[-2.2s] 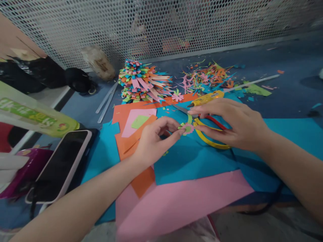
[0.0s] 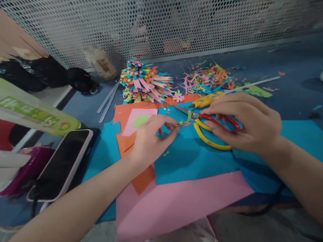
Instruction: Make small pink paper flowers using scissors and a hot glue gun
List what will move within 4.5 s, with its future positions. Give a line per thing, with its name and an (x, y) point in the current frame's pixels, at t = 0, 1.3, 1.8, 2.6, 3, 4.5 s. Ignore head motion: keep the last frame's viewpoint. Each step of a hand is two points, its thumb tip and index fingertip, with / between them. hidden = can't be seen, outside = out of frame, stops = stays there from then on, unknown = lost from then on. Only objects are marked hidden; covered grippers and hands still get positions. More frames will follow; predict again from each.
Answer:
pink paper flower with green center and colored petals: (185, 124) (188, 129) (186, 130) (187, 126) (191, 129) (190, 132)
left hand: (178, 127)/(178, 127) (182, 132)/(183, 133) (182, 133)/(184, 132) (191, 131)/(179, 128) (185, 126)/(183, 120) (188, 133)/(185, 127)
right hand: (207, 120)/(198, 118) (196, 129)/(187, 120) (195, 130)/(187, 119) (191, 131)/(191, 125) (196, 127)/(200, 132) (195, 130)/(199, 135)

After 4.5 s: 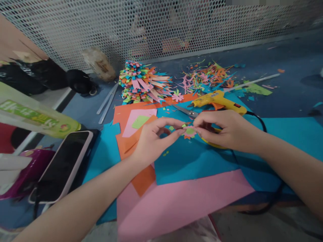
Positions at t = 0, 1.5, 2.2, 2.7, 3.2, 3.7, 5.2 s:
pink paper flower with green center and colored petals: (189, 132) (189, 129) (190, 131) (189, 130) (188, 130) (187, 125) (202, 104)
left hand: (187, 132)/(185, 126) (186, 129)/(183, 128) (186, 132)/(183, 132) (183, 128)/(183, 132) (183, 127)/(180, 129) (182, 131)/(183, 121) (189, 139)/(187, 135)
right hand: (194, 130)/(198, 135) (193, 126)/(198, 132) (193, 127)/(195, 133) (193, 128)/(196, 133) (194, 130)/(197, 134) (194, 125)/(196, 129) (207, 107)/(208, 109)

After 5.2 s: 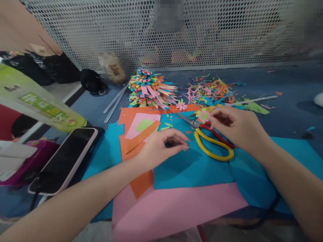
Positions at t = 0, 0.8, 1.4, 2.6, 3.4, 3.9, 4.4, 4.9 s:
left hand: (189, 148)/(187, 144) (186, 147)/(188, 137) (190, 135)/(181, 141) (194, 144)/(183, 146) (206, 194)/(198, 180) outside outside/(243, 206) outside

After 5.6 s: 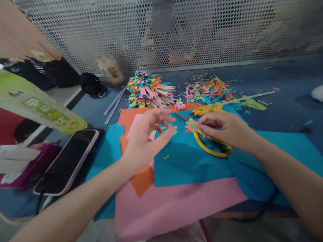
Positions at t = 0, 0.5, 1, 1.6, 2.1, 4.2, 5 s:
pink paper flower with green center and colored petals: (192, 126) (188, 136) (190, 139) (188, 137) hidden (187, 153) (187, 153)
left hand: (179, 131)/(177, 120) (189, 142)/(186, 133) (191, 145)/(184, 131) (190, 143)/(183, 131) (171, 121)/(167, 118) (168, 128)/(171, 120) (173, 128)/(169, 116)
right hand: (195, 129)/(199, 130) (192, 138)/(194, 141) (188, 138)/(192, 141) (190, 135)/(193, 138) unknown

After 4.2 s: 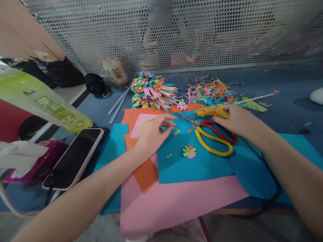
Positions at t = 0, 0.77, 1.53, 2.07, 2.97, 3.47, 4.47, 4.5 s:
yellow hot glue gun: (215, 111) (213, 107) (210, 100) (207, 102) stops
left hand: (171, 128)/(174, 120) (176, 127)/(172, 116) (175, 127)/(170, 115) (176, 127)/(169, 117) (178, 127)/(170, 118) (178, 127)/(171, 118) (181, 125)/(172, 117) (181, 125)/(172, 117)

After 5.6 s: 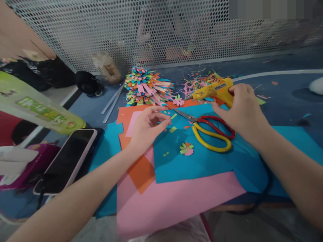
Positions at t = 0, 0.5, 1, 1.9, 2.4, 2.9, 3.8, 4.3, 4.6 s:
pink paper flower with green center and colored petals: (187, 149) (187, 149) (187, 149) (187, 134) (188, 136) (189, 128) (191, 122) stops
yellow hot glue gun: (216, 89) (214, 104) stops
small green paper strip: (174, 116) (175, 118) (176, 119) (179, 121) (184, 133) (184, 129) (178, 119) (177, 118) (179, 122)
left hand: (175, 120)/(165, 110) (176, 122)/(167, 112) (176, 122)/(168, 113) (178, 124)/(171, 114) (185, 135)/(180, 123) (187, 131)/(178, 121) (178, 121)/(169, 115) (177, 120)/(170, 114) (178, 122)/(173, 117)
right hand: (213, 105)/(223, 94) (203, 112)/(208, 103) (189, 154)/(183, 142) (192, 132)/(192, 138) (192, 130)/(195, 138) (191, 131)/(192, 132) (192, 126)/(195, 125) (195, 124)/(189, 123) (193, 125)/(189, 125)

